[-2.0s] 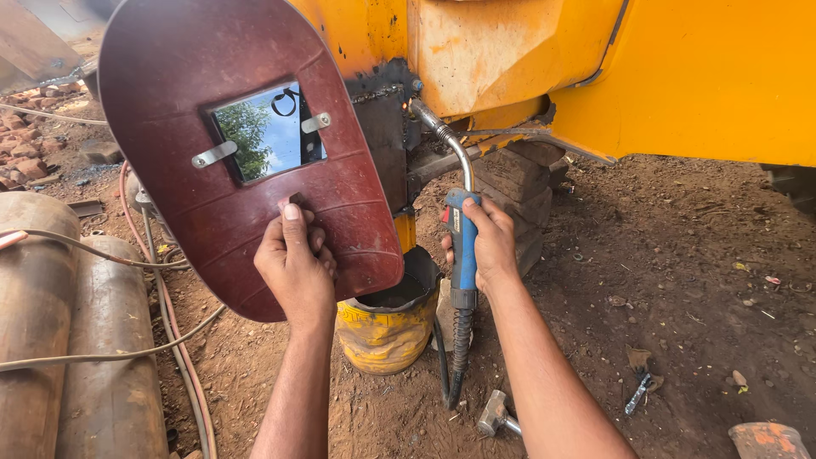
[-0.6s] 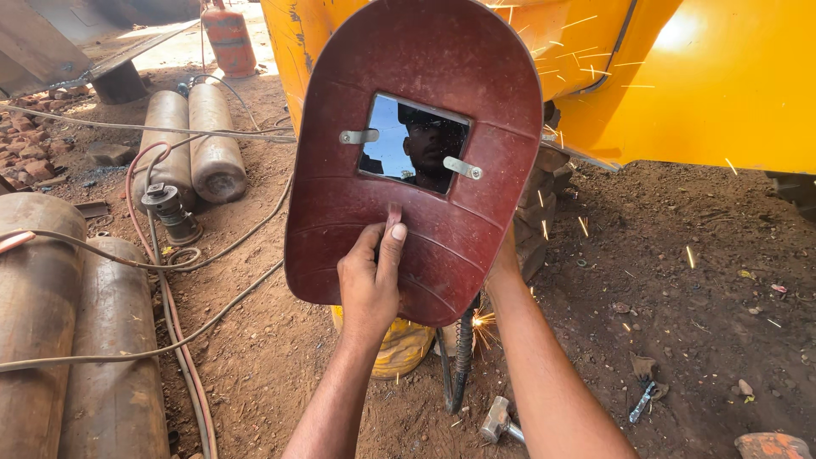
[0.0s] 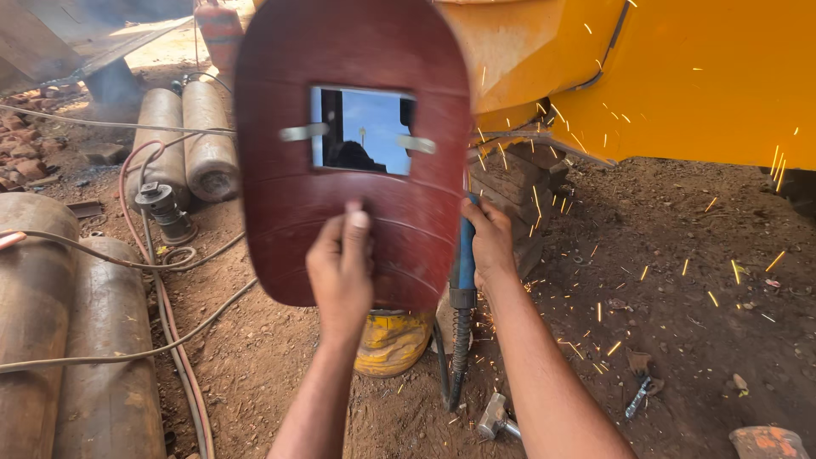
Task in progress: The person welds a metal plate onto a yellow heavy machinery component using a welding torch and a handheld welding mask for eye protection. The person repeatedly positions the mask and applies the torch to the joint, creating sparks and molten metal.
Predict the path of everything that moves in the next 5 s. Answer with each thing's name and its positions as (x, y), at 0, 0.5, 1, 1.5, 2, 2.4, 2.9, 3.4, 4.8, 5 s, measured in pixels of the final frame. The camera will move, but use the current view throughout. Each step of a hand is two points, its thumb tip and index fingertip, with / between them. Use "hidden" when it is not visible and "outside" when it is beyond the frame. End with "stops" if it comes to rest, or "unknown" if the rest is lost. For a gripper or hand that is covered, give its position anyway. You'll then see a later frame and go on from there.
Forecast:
maroon handheld welding mask: (353, 150) (259, 158) (269, 155) (363, 151) (395, 158) (389, 160) (360, 161) (202, 163) (226, 158) (233, 156)
blue-handled welding torch: (465, 249) (465, 241) (465, 239) (466, 259) (465, 298) (466, 289) (465, 250) (489, 237) (469, 236) (467, 235)
left hand: (358, 214)/(374, 225) (292, 207)/(319, 224) (305, 208)/(330, 224) (364, 217)/(372, 221) (387, 226)/(391, 231) (382, 223)/(384, 227) (363, 217)/(372, 227) (240, 201)/(271, 220) (268, 204)/(294, 223) (276, 206)/(302, 223)
right hand: (465, 197)/(456, 198) (469, 197)/(457, 200) (469, 196)/(456, 196) (468, 197)/(455, 194) (460, 207)/(452, 203) (463, 205)/(455, 203) (467, 197)/(457, 199) (474, 196)/(473, 184) (470, 193)/(460, 192) (468, 192)/(456, 190)

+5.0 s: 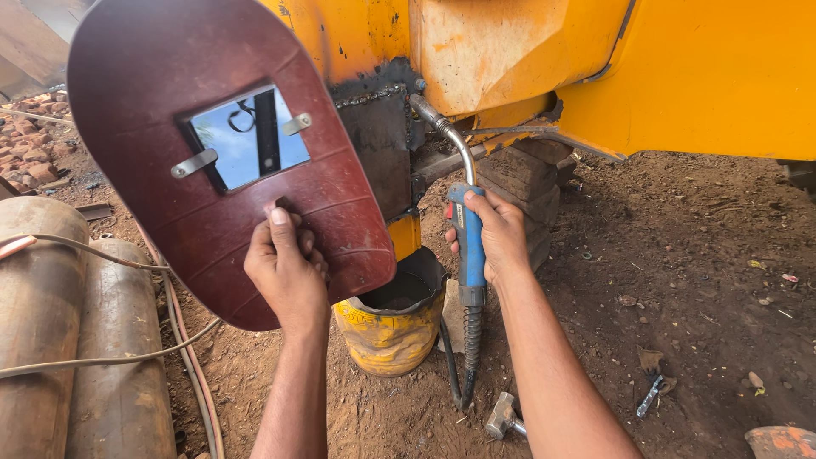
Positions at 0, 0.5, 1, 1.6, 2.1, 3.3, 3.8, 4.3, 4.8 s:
maroon handheld welding mask: (233, 162) (381, 157) (401, 165) (320, 156) (242, 159) (382, 163) (398, 157) (238, 161) (279, 152)
blue-handled welding torch: (469, 237) (472, 275) (471, 308) (468, 241) (469, 238) (474, 275) (472, 298) (469, 236) (466, 238)
left hand: (276, 212)/(303, 228) (375, 224)/(378, 220) (390, 233)/(395, 238) (340, 216)/(359, 227) (281, 213)/(309, 228) (381, 229)/(390, 238) (388, 227)/(395, 230) (271, 210)/(299, 226) (306, 209)/(330, 230)

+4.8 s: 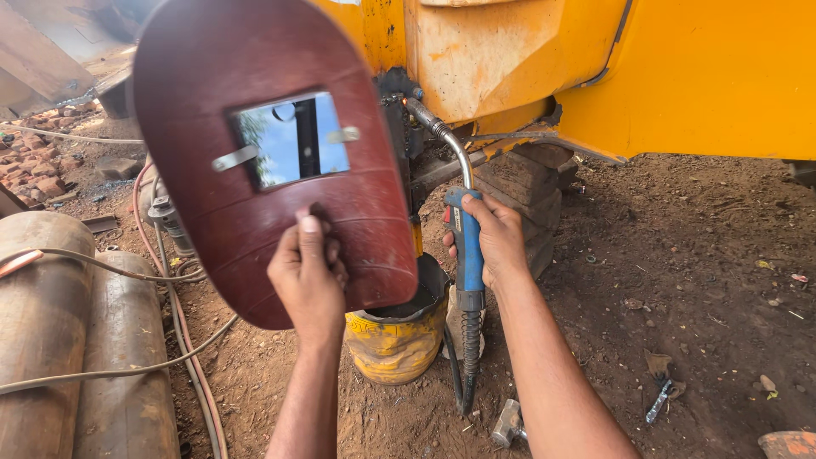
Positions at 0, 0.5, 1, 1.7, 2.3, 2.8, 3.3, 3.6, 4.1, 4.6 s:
maroon handheld welding mask: (278, 162) (421, 170) (405, 170) (221, 168) (195, 166) (227, 280) (235, 296) (242, 297) (235, 300) (231, 297)
blue-handled welding torch: (468, 242) (469, 343) (467, 337) (479, 259) (478, 300) (472, 301) (477, 305) stops
left hand: (306, 218)/(330, 238) (403, 240)/(404, 237) (391, 241)/(398, 242) (271, 221)/(298, 237) (250, 225)/(274, 242) (242, 291)/(265, 302) (236, 298)/(265, 301) (241, 299)/(268, 302) (235, 299)/(261, 303) (234, 299)/(259, 299)
right hand: (466, 198)/(454, 200) (477, 212)/(460, 210) (484, 205)/(471, 194) (472, 215)/(465, 215) (483, 240)/(478, 257) (466, 258)/(463, 284) (472, 261)/(466, 285) stops

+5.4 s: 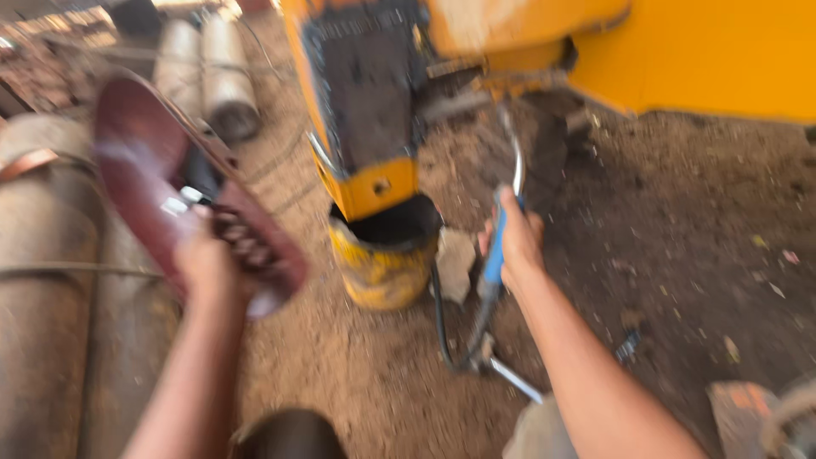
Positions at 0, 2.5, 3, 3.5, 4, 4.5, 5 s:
maroon handheld welding mask: (194, 198) hidden hidden (144, 351) (250, 426) hidden hidden
blue-handled welding torch: (497, 245) (613, 258) (549, 200) (549, 212) (495, 210) (486, 204) (480, 213)
right hand: (506, 189)/(494, 212) (606, 269)/(602, 265) (549, 216)/(540, 206) (550, 228)/(533, 223) (499, 218)/(488, 223) (495, 217)/(476, 215) (492, 222)/(470, 223)

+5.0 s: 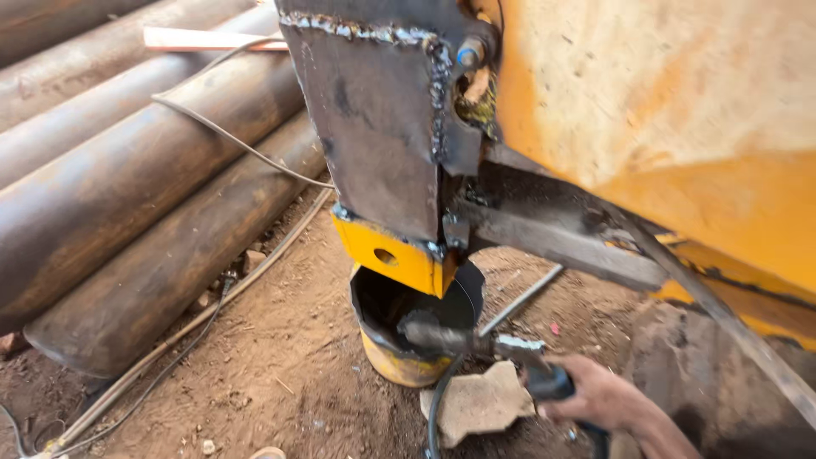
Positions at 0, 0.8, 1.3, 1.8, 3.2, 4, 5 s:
maroon handheld welding mask: hidden (113, 256) (151, 250) (199, 278) (182, 294) (236, 250) (440, 256)
blue-handled welding torch: (548, 381) (562, 373) (557, 406) (562, 411) (555, 413) (551, 405) (556, 423)
left hand: (39, 301)/(66, 346) (95, 273)/(137, 315) (85, 271)/(134, 301) (156, 291)/(207, 304) (225, 335)/(256, 356) (284, 320)/(313, 333) (416, 346)/(408, 366)
right hand: (545, 411)/(529, 376) (536, 395)/(524, 367) (530, 427)/(512, 374) (526, 421)/(528, 371) (581, 347)/(527, 365) (572, 335)/(522, 362) (563, 338)/(521, 367)

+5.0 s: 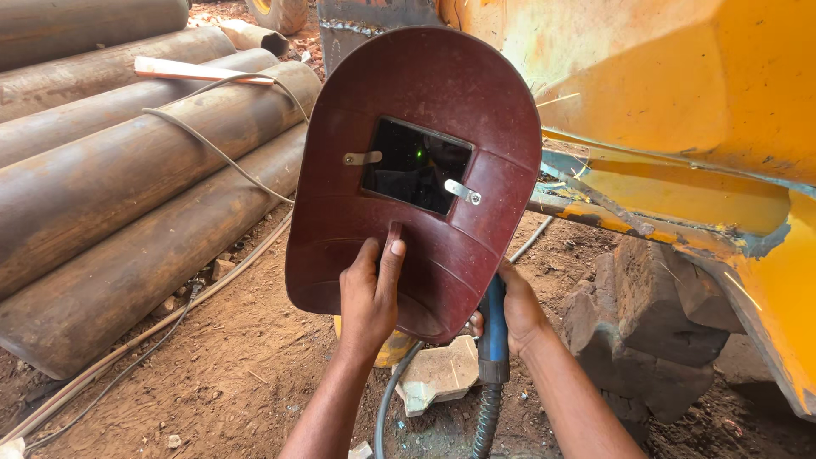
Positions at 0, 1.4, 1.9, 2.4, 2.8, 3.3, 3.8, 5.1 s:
maroon handheld welding mask: (412, 185) (361, 173) (412, 184) (406, 183) (369, 169) (234, 144) (414, 190) (362, 165)
left hand: (397, 243)/(389, 271) (359, 233)/(368, 254) (397, 242)/(395, 270) (393, 241)/(394, 266) (362, 237)/(370, 254) (283, 230)/(310, 230) (385, 243)/(378, 260) (348, 226)/(354, 245)
right hand: (495, 255)/(468, 281) (501, 252)/(467, 285) (500, 250)/(469, 285) (496, 252)/(467, 283) (502, 252)/(468, 283) (509, 251)/(473, 282) (503, 253)/(476, 287) (511, 252)/(475, 277)

